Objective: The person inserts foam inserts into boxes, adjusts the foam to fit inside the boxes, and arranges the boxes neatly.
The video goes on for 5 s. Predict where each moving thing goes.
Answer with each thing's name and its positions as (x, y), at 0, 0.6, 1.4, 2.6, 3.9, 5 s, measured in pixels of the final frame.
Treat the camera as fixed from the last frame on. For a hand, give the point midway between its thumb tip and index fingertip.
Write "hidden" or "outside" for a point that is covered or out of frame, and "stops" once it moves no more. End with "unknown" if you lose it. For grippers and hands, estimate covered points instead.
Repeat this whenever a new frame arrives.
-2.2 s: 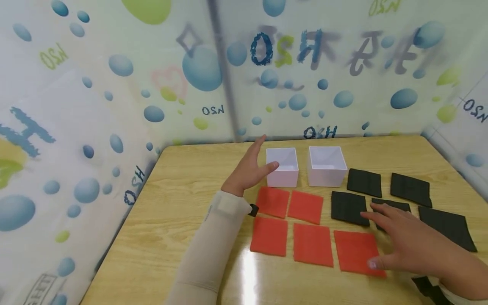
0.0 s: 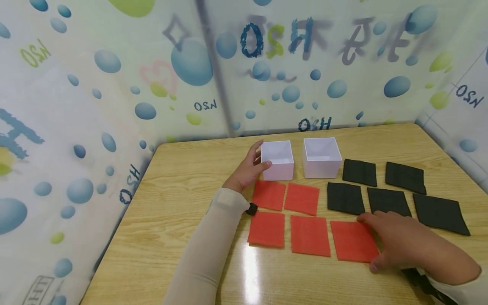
red foam square: (355, 241) (354, 241) (352, 233) (345, 216) (325, 188) (292, 152)
right hand: (358, 245) (356, 245) (357, 234) (350, 213) (330, 186) (299, 151)

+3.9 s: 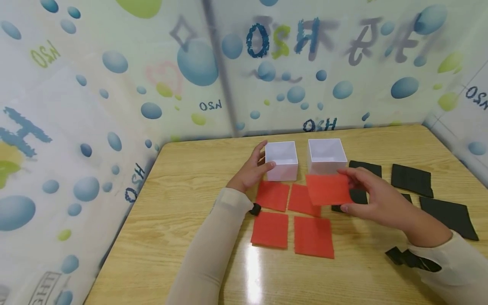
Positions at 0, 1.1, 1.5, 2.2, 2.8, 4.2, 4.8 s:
red foam square: (329, 190) (297, 153) (291, 148) (283, 147) (280, 149) (280, 150) (276, 151)
right hand: (335, 188) (304, 152) (296, 147) (288, 146) (284, 147) (283, 149) (270, 164)

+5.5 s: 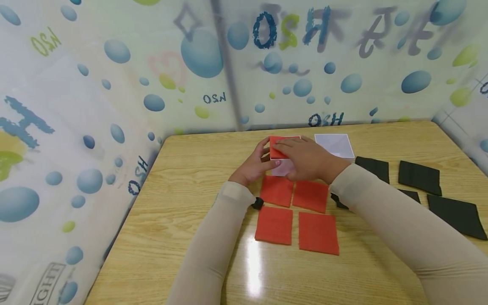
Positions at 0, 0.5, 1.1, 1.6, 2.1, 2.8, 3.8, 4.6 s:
right hand: (276, 162) (271, 160) (274, 162) (275, 165) (276, 165) (295, 177) (320, 213) (326, 234)

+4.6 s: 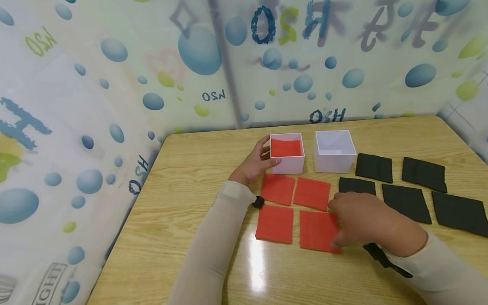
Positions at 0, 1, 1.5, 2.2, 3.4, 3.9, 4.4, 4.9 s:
red foam square: (319, 231) (319, 231) (319, 230) (321, 230) (315, 212) (312, 201) (310, 189) (308, 174)
right hand: (327, 233) (326, 240) (327, 236) (328, 233) (320, 210) (317, 199) (318, 188) (316, 173)

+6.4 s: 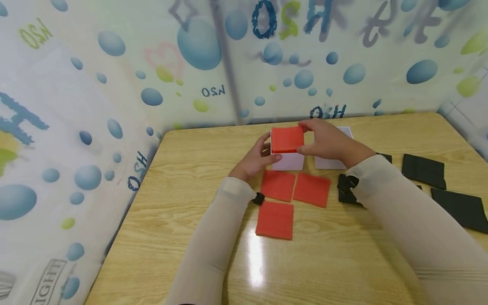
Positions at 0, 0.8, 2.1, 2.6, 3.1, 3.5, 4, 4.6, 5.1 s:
right hand: (294, 137) (291, 141) (283, 167) (282, 165) (281, 165) (281, 166) (280, 163) (278, 165) (285, 193)

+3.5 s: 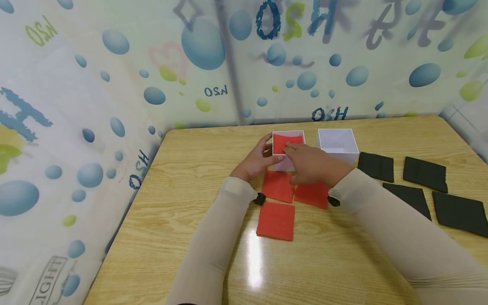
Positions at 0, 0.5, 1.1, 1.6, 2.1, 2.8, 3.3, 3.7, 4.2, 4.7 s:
right hand: (283, 166) (281, 164) (280, 166) (287, 194) (287, 217) (284, 226) (284, 227) (286, 225) (290, 224) (288, 218)

